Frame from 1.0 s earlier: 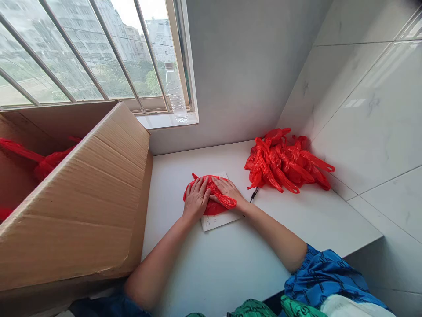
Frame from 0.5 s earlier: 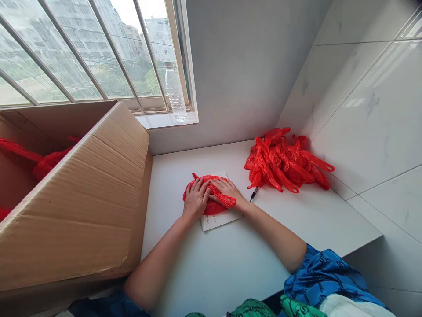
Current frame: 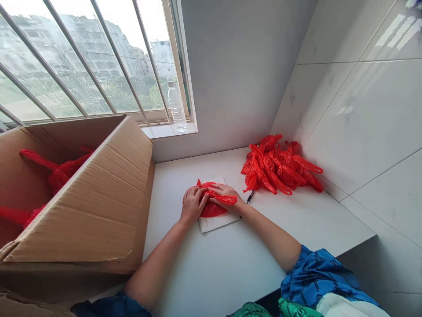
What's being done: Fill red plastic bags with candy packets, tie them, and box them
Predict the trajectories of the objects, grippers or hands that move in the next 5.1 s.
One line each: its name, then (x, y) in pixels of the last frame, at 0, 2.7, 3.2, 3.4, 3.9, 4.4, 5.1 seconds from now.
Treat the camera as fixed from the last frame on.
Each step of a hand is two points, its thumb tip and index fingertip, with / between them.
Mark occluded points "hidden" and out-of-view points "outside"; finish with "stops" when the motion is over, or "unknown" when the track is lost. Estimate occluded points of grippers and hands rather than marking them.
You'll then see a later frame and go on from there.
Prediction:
knotted red plastic bag of candy: (211, 200) outside hidden hidden hidden hidden hidden
knotted red plastic bag of candy: (251, 162) (251, 162) (251, 162) (251, 162) (254, 154) (231, 166) (216, 194)
left hand: (207, 194)/(208, 191) outside unknown

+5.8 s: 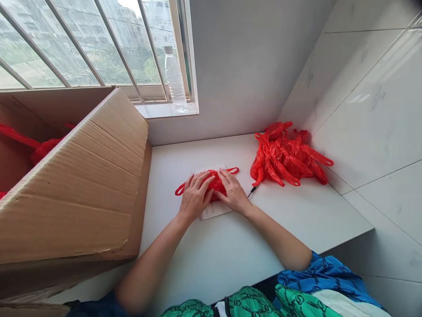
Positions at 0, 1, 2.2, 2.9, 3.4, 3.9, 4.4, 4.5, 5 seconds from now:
knotted red plastic bag of candy: (214, 184) (213, 187) (220, 190) (218, 186) (216, 186) (217, 183) (216, 196) (216, 196) (216, 193)
left hand: (210, 190)/(214, 178) (212, 193)/(213, 180) (200, 179)/(202, 177) (201, 180)/(202, 176) (197, 179)/(202, 177) (196, 179)/(201, 176) (213, 198)/(212, 190) (215, 198)/(214, 190) (194, 193)/(192, 194)
right hand: (217, 190)/(217, 174) (214, 197)/(217, 178) (228, 185)/(221, 180) (238, 171)/(227, 174) (230, 182)/(229, 174) (235, 180)/(232, 171) (222, 195)/(216, 185) (218, 199)/(213, 188) (232, 182)/(227, 176)

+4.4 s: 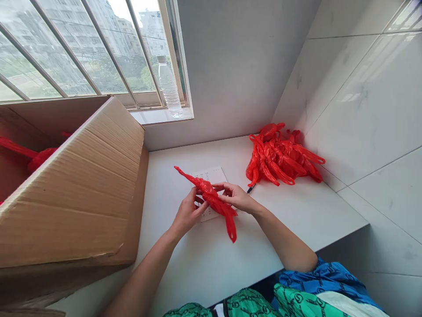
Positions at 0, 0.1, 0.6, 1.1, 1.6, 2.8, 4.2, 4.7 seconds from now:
knotted red plastic bag of candy: (212, 198) (213, 198) (212, 195) (216, 193) (212, 193) hidden (26, 213) hidden
left hand: (209, 200)/(208, 192) (211, 200)/(210, 192) (190, 196)/(188, 197) (215, 186)/(218, 173) (213, 186)/(214, 176) unknown
right hand: (218, 197)/(212, 188) (213, 200)/(209, 190) (228, 184)/(223, 178) (224, 188)/(221, 175) (218, 195)/(216, 182) (220, 210)/(222, 214) (208, 227)/(204, 227) (208, 217)/(204, 217)

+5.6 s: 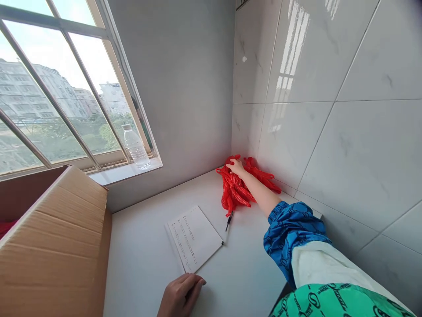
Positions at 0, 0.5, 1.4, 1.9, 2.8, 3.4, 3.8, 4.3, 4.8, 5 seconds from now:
knotted red plastic bag of candy: (231, 164) (203, 173) (180, 234) (187, 230) (194, 239) (193, 242) (199, 249) (200, 252) stops
left hand: (200, 283)/(203, 289) (194, 282)/(199, 287) (169, 249)/(167, 245) (179, 237)/(170, 229) (186, 236)/(186, 229) (182, 227)/(187, 222) (192, 246)/(194, 229) (193, 251)/(192, 233) stops
right hand: (226, 163)/(226, 160) (211, 154)/(205, 158) (185, 238)/(184, 226) (199, 229)/(197, 220) (207, 230)/(199, 226) (196, 232)/(193, 224) (192, 246)/(193, 226) (192, 251)/(193, 231) stops

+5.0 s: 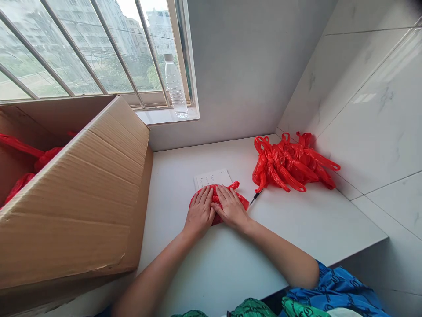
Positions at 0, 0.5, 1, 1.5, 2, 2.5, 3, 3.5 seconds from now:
knotted red plastic bag of candy: (216, 205) (217, 205) (217, 205) (217, 204) (218, 205) (219, 206) (217, 194) (216, 197)
left hand: (212, 205)/(213, 189) (212, 205)/(213, 189) (212, 205)/(214, 189) (212, 205)/(214, 189) (202, 193)/(206, 187) (219, 195)/(214, 201) (210, 181)/(208, 187) (215, 191)/(212, 192)
right hand: (212, 204)/(215, 188) (212, 204)/(215, 188) (212, 204)/(215, 189) (212, 204)/(215, 189) (236, 183)/(233, 172) (239, 182)/(233, 180) (223, 197)/(215, 189) (225, 197)/(218, 191)

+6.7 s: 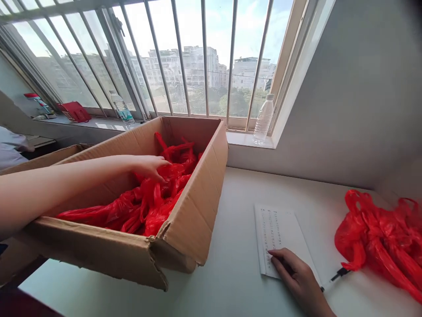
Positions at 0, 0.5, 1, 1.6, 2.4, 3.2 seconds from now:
knotted red plastic bag of candy: (353, 233) (353, 233) (359, 221) (329, 206) (287, 224) (281, 225)
right hand: (274, 261)/(269, 256) (280, 252)/(273, 245) (352, 215)/(353, 212) (361, 207)/(346, 200) (314, 234)/(306, 229) (336, 242)/(323, 232)

